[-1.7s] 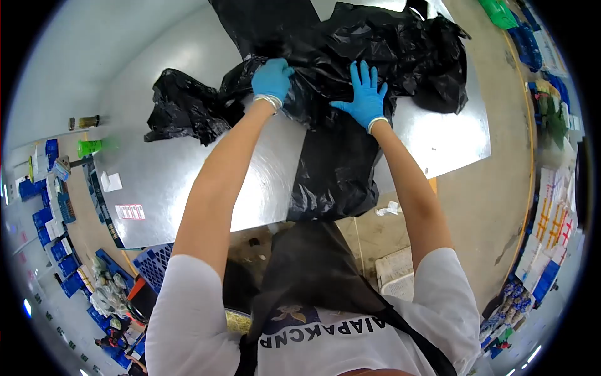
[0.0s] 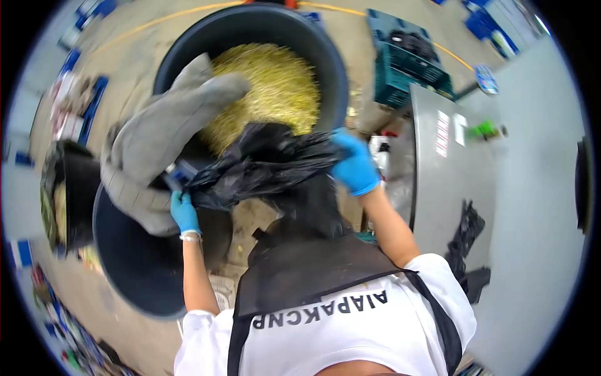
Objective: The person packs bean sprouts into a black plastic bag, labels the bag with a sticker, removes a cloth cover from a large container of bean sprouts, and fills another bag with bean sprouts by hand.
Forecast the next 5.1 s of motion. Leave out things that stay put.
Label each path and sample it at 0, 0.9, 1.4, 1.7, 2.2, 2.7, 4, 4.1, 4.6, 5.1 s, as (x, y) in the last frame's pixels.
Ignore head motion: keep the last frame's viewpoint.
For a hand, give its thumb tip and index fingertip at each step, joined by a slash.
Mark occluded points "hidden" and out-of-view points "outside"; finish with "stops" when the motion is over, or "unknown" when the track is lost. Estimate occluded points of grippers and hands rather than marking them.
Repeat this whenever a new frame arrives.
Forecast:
black plastic bag: (268, 169) (306, 126) (281, 129) (282, 131) (249, 151) (272, 147) (269, 174) (265, 163) stops
grey checked cloth cover: (155, 141) (143, 118) (140, 150) (152, 127) (138, 141) stops
left hand: (189, 193)/(189, 195) (160, 101)/(155, 99) (132, 117)/(120, 115) (176, 93)/(159, 78) (205, 127)/(209, 121) (227, 130)/(225, 132) (232, 122)/(234, 125) (236, 116)/(237, 120) (264, 48)/(253, 53) (272, 61)/(260, 60)
right hand: (337, 145)/(329, 140) (319, 72)/(317, 73) (253, 107)/(254, 110) (249, 100)/(250, 105) (294, 113)/(291, 108) (261, 92)/(261, 94) (296, 144)/(297, 144) (277, 116)/(274, 117) (288, 53)/(294, 61) (281, 62)/(283, 65)

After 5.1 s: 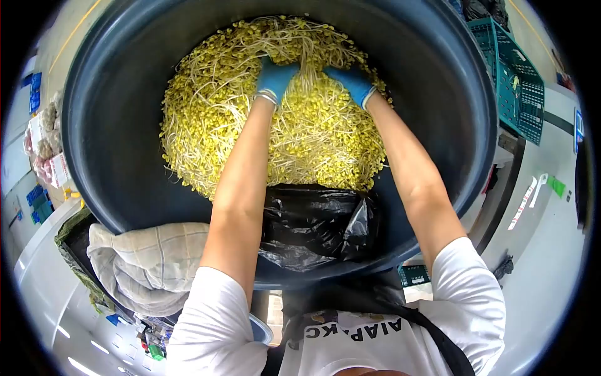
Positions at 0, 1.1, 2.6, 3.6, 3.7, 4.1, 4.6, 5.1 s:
black plastic bag: (315, 226) (315, 226) (315, 226) (315, 226) (315, 226) (315, 226) (315, 226) (297, 243)
handful of bean sprouts: (313, 94) (324, 130) (292, 219) (292, 219) (292, 219) (292, 219) hidden hidden
handful of bean sprouts: hidden hidden (197, 154) (204, 144) (211, 142) (230, 146) (245, 205) (272, 239)
left hand: (298, 61)/(267, 51) (301, 93)/(300, 92) (161, 153)/(166, 150) (182, 127)/(186, 127) (190, 132)/(190, 130) (202, 129)/(204, 127) (250, 232)/(249, 215) (241, 243)/(231, 235)
right hand: (324, 69)/(324, 63) (330, 101)/(322, 101) (172, 131)/(191, 105) (188, 125)/(198, 102) (194, 124)/(206, 104) (209, 122)/(217, 105) (265, 222)/(245, 202) (308, 261)/(288, 234)

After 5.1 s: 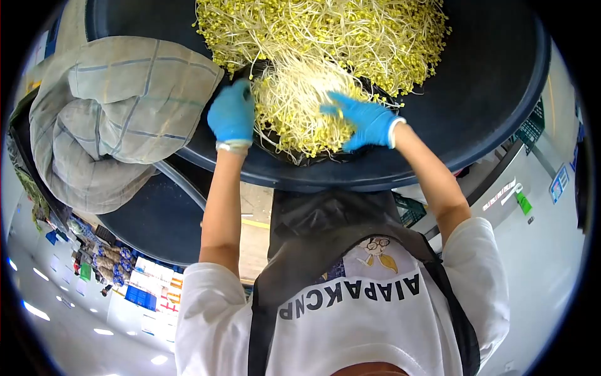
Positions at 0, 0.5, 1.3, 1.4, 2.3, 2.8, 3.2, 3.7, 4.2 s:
black plastic bag: (305, 132) (317, 115) (325, 100) (325, 100) (325, 100) (325, 100) (317, 97) (306, 92) (314, 102)
handful of bean sprouts: (300, 105) (296, 137) (312, 115) (312, 115) (312, 115) (312, 115) hidden hidden hidden
handful of bean sprouts: hidden hidden (330, 0) (330, 0) (326, 0) (350, 24) (337, 80) (305, 112) (307, 99)
left hand: (258, 99)/(247, 85) (249, 121)/(241, 113) outside outside outside outside (325, 121)/(324, 103) (247, 126)/(231, 104) outside
right hand: (346, 139)/(328, 101) (287, 140)/(286, 118) outside outside outside outside (366, 110)/(365, 80) (274, 94)/(268, 82) (372, 4)/(355, 0)

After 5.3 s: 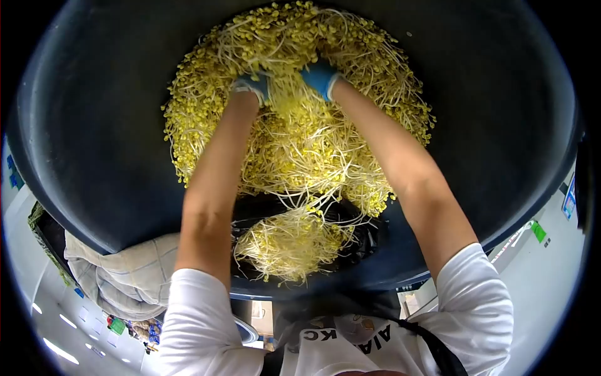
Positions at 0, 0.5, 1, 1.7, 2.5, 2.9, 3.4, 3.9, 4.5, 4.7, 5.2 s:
black plastic bag: (305, 235) (305, 235) (305, 235) (295, 255) (309, 241) stops
handful of bean sprouts: (289, 94) (299, 99) (302, 208) (306, 250) (306, 250) (306, 250) (306, 250) (306, 250) (306, 250) (306, 250) hidden
handful of bean sprouts: hidden hidden hidden hidden hidden hidden (274, 82) (275, 54) (286, 68) (287, 86) (316, 175)
left hand: (263, 81)/(258, 64) (261, 69)/(266, 74) (289, 235)/(290, 222) (223, 281)/(209, 275) (195, 223)/(168, 193) (235, 74)/(218, 30) (231, 82)/(223, 59) (240, 26)/(227, 16) (259, 37)/(242, 38) (259, 58)/(241, 57) (311, 280)/(289, 250)
right hand: (294, 72)/(296, 62) (285, 68)/(292, 59) (325, 236)/(322, 216) (366, 248)/(378, 229) (386, 140)/(390, 92) (263, 55)/(259, 12) (273, 73)/(270, 29) (281, 28)/(295, 10) (272, 23)/(274, 28) (273, 48)/(273, 52) (336, 250)/(332, 216)

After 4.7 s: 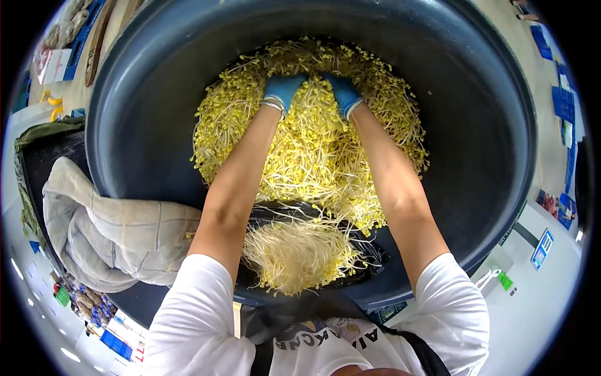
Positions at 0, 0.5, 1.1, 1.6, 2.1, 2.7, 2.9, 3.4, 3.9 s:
black plastic bag: (310, 246) (310, 246) (293, 261) (287, 261) (310, 253) stops
handful of bean sprouts: (315, 108) (330, 184) (286, 250) (278, 267) (292, 262) stops
handful of bean sprouts: hidden hidden hidden hidden (372, 117) (362, 118) (360, 119) (353, 119) (359, 147)
left hand: (311, 76)/(291, 69) (323, 264)/(306, 235) (241, 292)/(235, 282) (227, 304)/(225, 291) (346, 78)/(343, 77) (355, 74)/(345, 65) (354, 78)/(343, 68) (372, 86)/(359, 76) (363, 120)/(350, 105)
right hand: (322, 73)/(318, 75) (346, 242)/(347, 214) (275, 294)/(264, 278) (269, 290)/(255, 261) (418, 107)/(423, 101) (406, 120)/(395, 116) (407, 127)/(397, 120) (381, 102)/(376, 101) (374, 134)/(366, 127)

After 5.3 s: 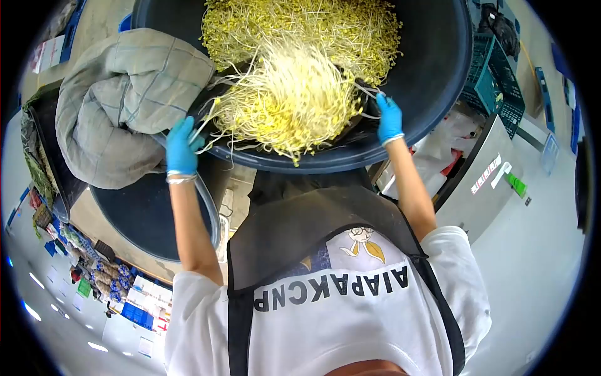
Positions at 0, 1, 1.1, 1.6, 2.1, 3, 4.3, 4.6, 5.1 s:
black plastic bag: (286, 111) (291, 106) (287, 106) (313, 120) (302, 112) (308, 113) stops
handful of bean sprouts: hidden hidden hidden hidden hidden (258, 24) (273, 21) (292, 11) (294, 92)
left hand: (194, 117)/(195, 119) (197, 152)/(201, 156) (194, 153)/(198, 156) (175, 161)/(181, 161) (190, 152)/(191, 153) (248, 7)/(238, 18) (258, 4)/(253, 15) outside/(269, 7) (271, 117)/(255, 93)
right hand: (376, 96)/(373, 95) (347, 84)/(361, 81) (340, 88)/(349, 82) (439, 112)/(442, 103) (420, 124)/(417, 120) outside/(268, 8) (270, 5)/(263, 7) outside/(286, 1) (337, 96)/(334, 75)

